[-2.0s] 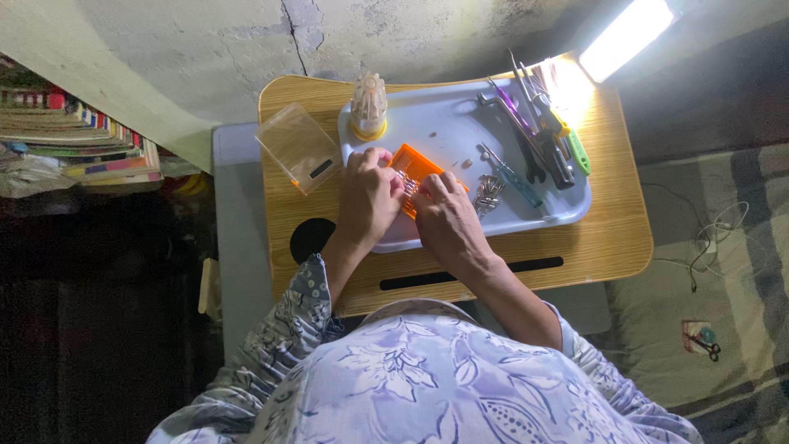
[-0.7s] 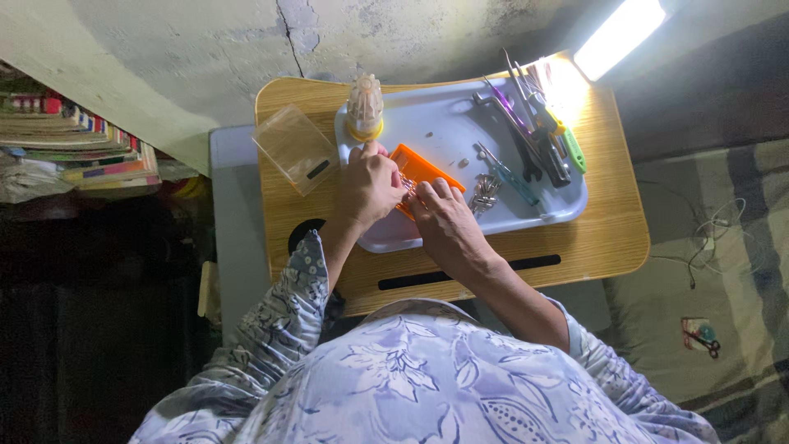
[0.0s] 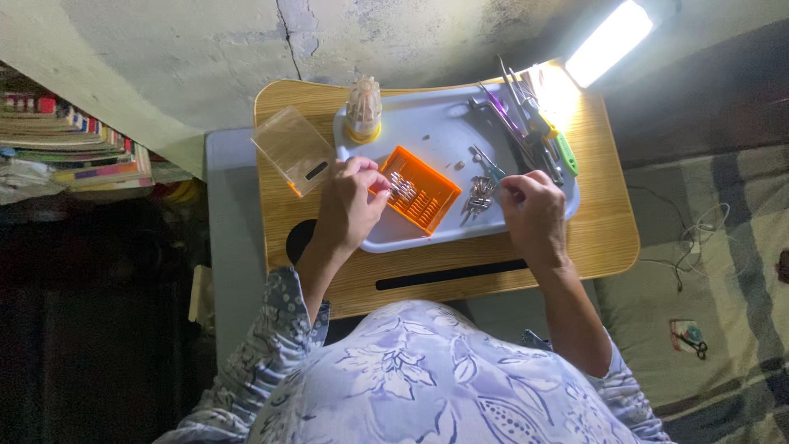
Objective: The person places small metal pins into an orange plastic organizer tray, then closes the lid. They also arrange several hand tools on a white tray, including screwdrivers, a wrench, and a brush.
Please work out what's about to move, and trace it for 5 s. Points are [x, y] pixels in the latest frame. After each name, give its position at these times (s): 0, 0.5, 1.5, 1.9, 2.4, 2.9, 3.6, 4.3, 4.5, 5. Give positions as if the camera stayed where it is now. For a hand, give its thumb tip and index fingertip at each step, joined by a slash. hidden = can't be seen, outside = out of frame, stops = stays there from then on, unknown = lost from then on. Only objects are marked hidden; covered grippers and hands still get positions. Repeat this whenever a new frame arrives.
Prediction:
small metal screwdriver bit: hidden hidden [431, 201] [428, 198] [413, 198] [411, 204] [411, 203] [408, 200] stops
left hand: [387, 192]/[384, 190] [389, 203]/[386, 199] [421, 201]/[421, 199] [413, 198]/[411, 197] [409, 194]/[403, 192] [400, 191]/[396, 189] [399, 198]/[397, 192] [399, 194]/[390, 193] [394, 195]/[389, 195] [394, 197]/[388, 199]
right hand: [503, 188]/[502, 182] [486, 180]/[486, 178] [438, 206]/[452, 186] [439, 205]/[444, 194] [430, 214]/[417, 201] [420, 226]/[407, 210] [422, 236]/[426, 212] [418, 229]/[415, 206] [416, 232]/[409, 211] [417, 231]/[405, 203]

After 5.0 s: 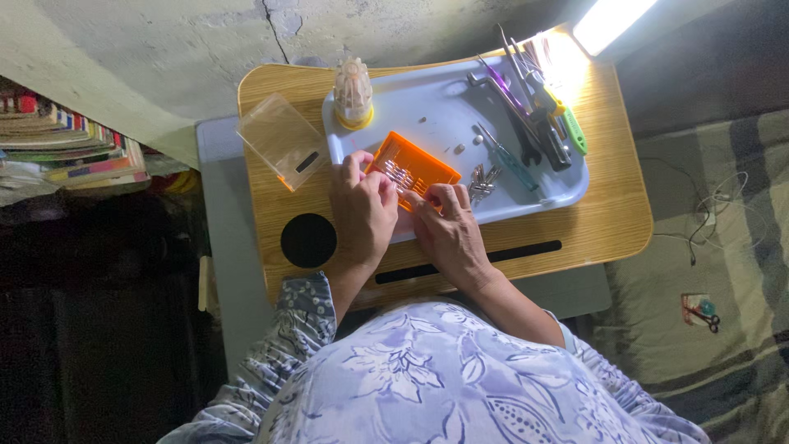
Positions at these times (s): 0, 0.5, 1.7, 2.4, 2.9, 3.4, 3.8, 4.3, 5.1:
right hand: [416, 219]/[402, 191] [413, 219]/[397, 188] [469, 185]/[472, 184] [407, 198]/[416, 185] [435, 189]/[427, 182] [422, 215]/[405, 196] [420, 222]/[407, 198] [483, 194]/[482, 189] [444, 185]/[435, 173]

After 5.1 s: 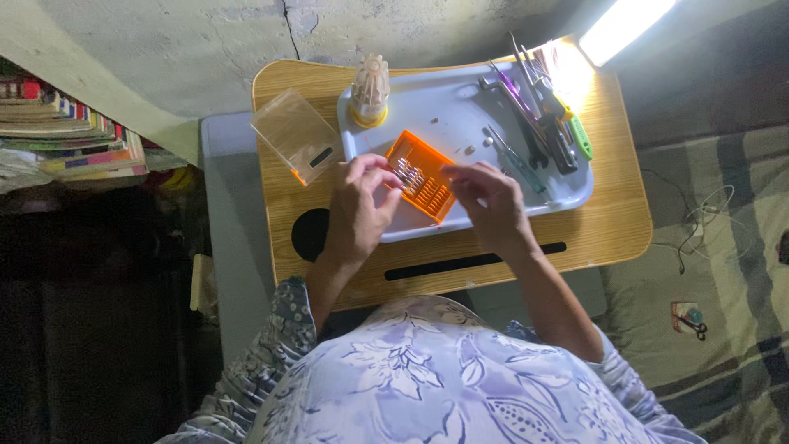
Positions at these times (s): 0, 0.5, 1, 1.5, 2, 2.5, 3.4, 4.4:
small metal screwdriver bit: [444, 171] [416, 189] [429, 183] [414, 194] [414, 195] [412, 195] hidden hidden
right hand: [454, 186]/[446, 173] [426, 197]/[425, 191] [441, 190]/[436, 181] [429, 208]/[415, 195] [429, 217]/[411, 197] [424, 216]/[411, 200] [485, 176]/[491, 177] [468, 180]/[473, 168]

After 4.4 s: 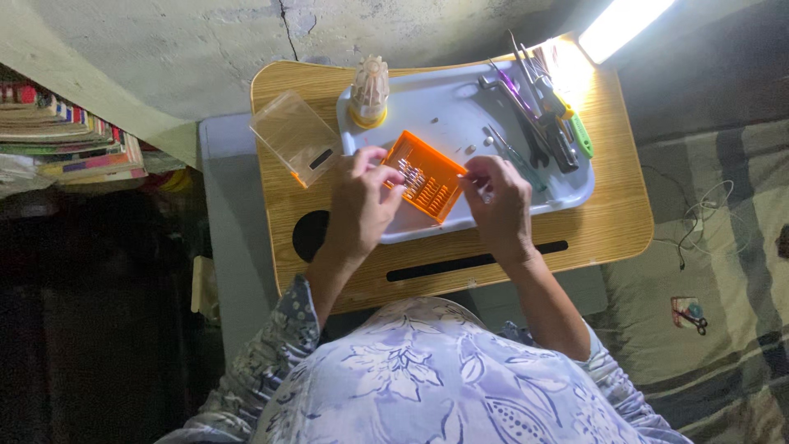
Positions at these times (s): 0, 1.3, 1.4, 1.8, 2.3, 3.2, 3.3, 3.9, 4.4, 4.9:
small metal screwdriver bit: [461, 176] [431, 182] [432, 181] [430, 179] hidden hidden hidden hidden hidden hidden
small metal screwdriver bit: hidden hidden hidden hidden hidden [478, 173] [481, 170] [436, 177] [427, 183] [428, 182]
left hand: [401, 188]/[398, 182] [426, 175]/[420, 173] [426, 173]/[420, 169] [424, 170]/[420, 166] [422, 178]/[420, 170] [417, 183]/[414, 177] [417, 183]/[415, 177] [431, 180]/[427, 173] [422, 175]/[417, 174] [420, 172]/[415, 170]
right hand: [465, 179]/[469, 166] [445, 194]/[436, 185] [444, 196]/[435, 185] [442, 201]/[434, 182] [490, 171]/[493, 165] [486, 173]/[489, 170] [486, 170]/[488, 156] [444, 180]/[447, 175] [444, 191]/[436, 182] [440, 204]/[427, 185]

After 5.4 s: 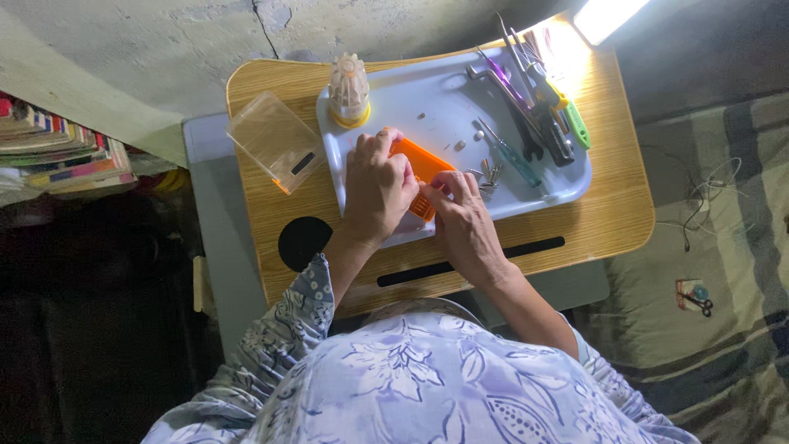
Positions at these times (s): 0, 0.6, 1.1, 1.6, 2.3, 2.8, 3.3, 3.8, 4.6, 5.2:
small metal screwdriver bit: hidden hidden [474, 171] [455, 170] [415, 181] [417, 185] [413, 186] [415, 184] hidden hidden
small metal screwdriver bit: hidden hidden hidden hidden hidden hidden hidden hidden [437, 179] [419, 185]
left hand: [409, 171]/[402, 172] [408, 175]/[401, 174] [406, 181]/[402, 180] [400, 181]/[396, 177] [408, 179]/[404, 175] [409, 178]/[403, 173] [404, 180]/[398, 178] [402, 186]/[395, 182] [410, 199]/[406, 190] [413, 185]/[412, 182]
right hand: [439, 212]/[418, 188] [438, 218]/[414, 187] [477, 176]/[480, 167] [459, 176]/[462, 174] [422, 193]/[422, 183] [422, 207]/[417, 194] [416, 209]/[415, 200] [484, 170]/[493, 164] [440, 180]/[442, 171] [424, 191]/[426, 184]

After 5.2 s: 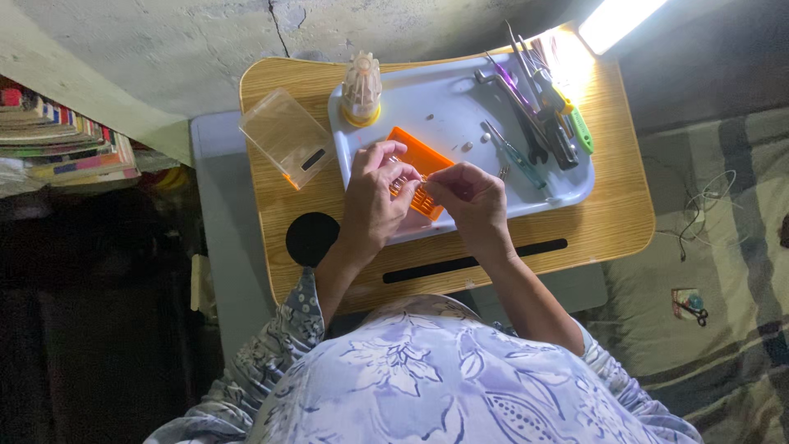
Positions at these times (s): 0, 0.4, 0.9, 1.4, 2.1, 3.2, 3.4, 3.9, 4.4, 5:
small metal screwdriver bit: hidden hidden hidden hidden hidden [432, 188] [420, 192] [421, 195] [416, 193] [424, 190]
left hand: [417, 182]/[416, 179] [414, 179]/[411, 177] [413, 176]/[407, 175] [411, 174]/[405, 170] [405, 189]/[400, 184] [407, 191]/[405, 187] [416, 191]/[415, 187] [413, 187]/[409, 184] stops
right hand: [428, 187]/[430, 181] [431, 195]/[431, 186] [428, 201]/[423, 189] [423, 209]/[418, 189] [505, 178]/[509, 176] [441, 193]/[443, 188] [426, 199]/[430, 191] [426, 204]/[430, 197] [425, 213]/[424, 196] [431, 202]/[434, 189]

